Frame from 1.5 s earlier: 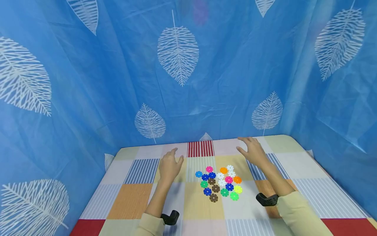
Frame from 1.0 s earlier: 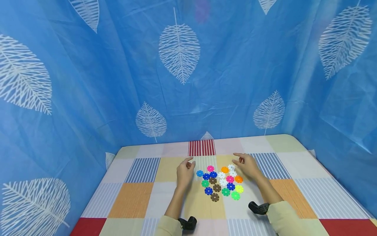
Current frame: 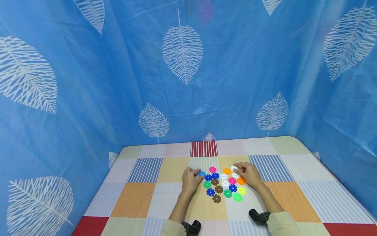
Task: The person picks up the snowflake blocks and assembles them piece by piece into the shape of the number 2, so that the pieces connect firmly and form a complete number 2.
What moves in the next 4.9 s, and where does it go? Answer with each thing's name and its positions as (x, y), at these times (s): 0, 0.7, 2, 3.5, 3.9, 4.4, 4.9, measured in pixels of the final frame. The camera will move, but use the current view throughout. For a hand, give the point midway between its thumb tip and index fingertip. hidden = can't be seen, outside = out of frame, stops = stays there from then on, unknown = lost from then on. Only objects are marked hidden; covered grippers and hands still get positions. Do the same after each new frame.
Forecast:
light blue snowflake block: (201, 174) (200, 172) (210, 163) (205, 170) stops
white snowflake block: (234, 168) (236, 168) (217, 163) (210, 169) stops
orange snowflake block: (227, 171) (227, 171) (227, 171) (227, 170) (225, 169) (218, 168) (218, 169)
left hand: (204, 174) (203, 172) (212, 161) (207, 170) stops
right hand: (235, 169) (237, 167) (220, 163) (229, 169) (227, 169) (220, 167) (219, 169)

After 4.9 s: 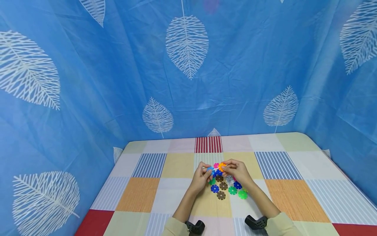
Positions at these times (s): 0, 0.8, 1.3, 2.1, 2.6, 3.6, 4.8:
light blue snowflake block: (210, 168) (211, 173) (210, 178) (204, 176) stops
orange snowflake block: (223, 167) (219, 165) (215, 167) (209, 166) (211, 168) stops

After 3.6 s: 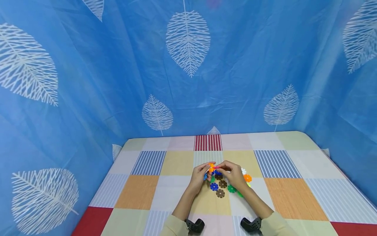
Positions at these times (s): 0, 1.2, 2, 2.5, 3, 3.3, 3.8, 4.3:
light blue snowflake block: (206, 176) (205, 177) (204, 177) (203, 179) (203, 179) (205, 179) (201, 179) (202, 183)
orange snowflake block: (211, 168) (211, 168) (209, 167) (208, 169) (209, 170) (211, 170) (204, 168) (200, 172)
pink snowflake block: (217, 168) (217, 169) (215, 167) (212, 165) (213, 167) (214, 167) (206, 163) (203, 166)
dark blue snowflake block: (218, 172) (218, 172) (218, 172) (221, 169) (219, 167) (218, 167) (210, 160) (205, 162)
left hand: (214, 165) (214, 165) (212, 165) (210, 165) (212, 166) (213, 166) (207, 164) (204, 163)
right hand: (218, 169) (220, 170) (218, 167) (221, 168) (222, 165) (221, 165) (218, 161) (212, 172)

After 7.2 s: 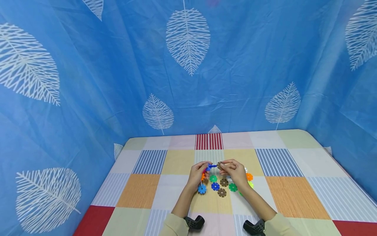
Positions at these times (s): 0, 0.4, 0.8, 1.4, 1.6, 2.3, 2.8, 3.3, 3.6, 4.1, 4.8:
light blue snowflake block: (202, 189) (202, 190) (202, 189) (203, 192) (208, 191) (209, 193) (208, 196) stops
white snowflake block: (201, 184) (202, 184) (202, 183) (201, 186) (204, 186) (205, 189) (204, 191) stops
orange snowflake block: (203, 176) (204, 177) (204, 177) (201, 179) (201, 180) (200, 184) (201, 185) (200, 187) stops
pink snowflake block: (205, 171) hidden hidden hidden hidden hidden hidden hidden hidden (198, 180) hidden
dark blue snowflake block: (208, 168) (209, 169) (209, 168) (206, 170) (202, 170) (202, 172) (204, 174) (204, 175) (203, 175) stops
dark blue snowflake block: (213, 166) (214, 166) (213, 166) (210, 167) (205, 165) (204, 167) (206, 169) (207, 170) (206, 170) hidden hidden
brown snowflake block: (220, 165) (220, 166) (219, 166) (216, 164) (209, 160) (207, 162) (210, 165) (211, 167) (210, 166) hidden hidden
green snowflake block: (213, 178) (213, 178) (213, 178) (213, 178) (213, 178) (216, 171) (216, 166) (216, 168) (215, 167) (211, 164) (211, 167)
dark blue snowflake block: (215, 186) (215, 186) (215, 186) (215, 186) (215, 186) (215, 186) (215, 186) (215, 186) (215, 186) (215, 186) (220, 168)
right hand: (223, 164) (223, 166) (221, 166) (221, 162) (218, 166) (218, 172) (220, 168) (219, 170) (218, 168) (216, 185) (222, 168)

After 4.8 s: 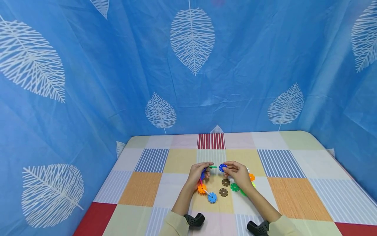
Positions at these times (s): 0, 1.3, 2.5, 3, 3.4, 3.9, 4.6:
light blue snowflake block: (212, 197) (213, 198) (213, 200) (212, 201) (213, 199) (216, 200) (219, 200)
orange snowflake block: (202, 188) (202, 189) (202, 191) (202, 193) (202, 192) (204, 194) (207, 195)
brown snowflake block: (226, 182) (226, 182) (226, 182) (226, 182) (225, 182) (225, 174) (224, 171)
right hand: (224, 168) (222, 169) (221, 168) (224, 169) (227, 184) (229, 176) (227, 174)

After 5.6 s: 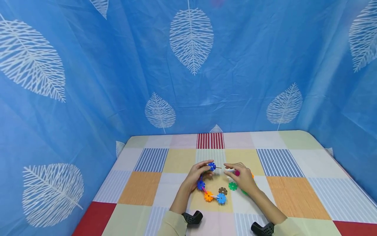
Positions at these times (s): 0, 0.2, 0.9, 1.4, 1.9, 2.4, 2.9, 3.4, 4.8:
pink snowflake block: (204, 191) (204, 190) (205, 191) (205, 192) (205, 192) (205, 192) (205, 193) (205, 193) (205, 199)
dark blue snowflake block: (201, 186) (200, 185) (200, 187) (201, 186) (200, 187) (200, 188) (200, 189) (200, 188) (200, 195)
green snowflake block: hidden (205, 170) (205, 170) (205, 171) (205, 171) (203, 171) (204, 172) (204, 172) (200, 178)
dark blue snowflake block: (212, 167) (210, 166) (210, 167) (211, 167) (211, 168) (208, 168) (208, 170) (208, 170) (205, 173)
brown snowflake block: (219, 168) (216, 166) (216, 166) (216, 168) (216, 169) (213, 168) (213, 168) (213, 169) (210, 172)
white snowflake block: (230, 177) (230, 177) (229, 169) (222, 168) (220, 169) (219, 168) (218, 168) (218, 168) (215, 172)

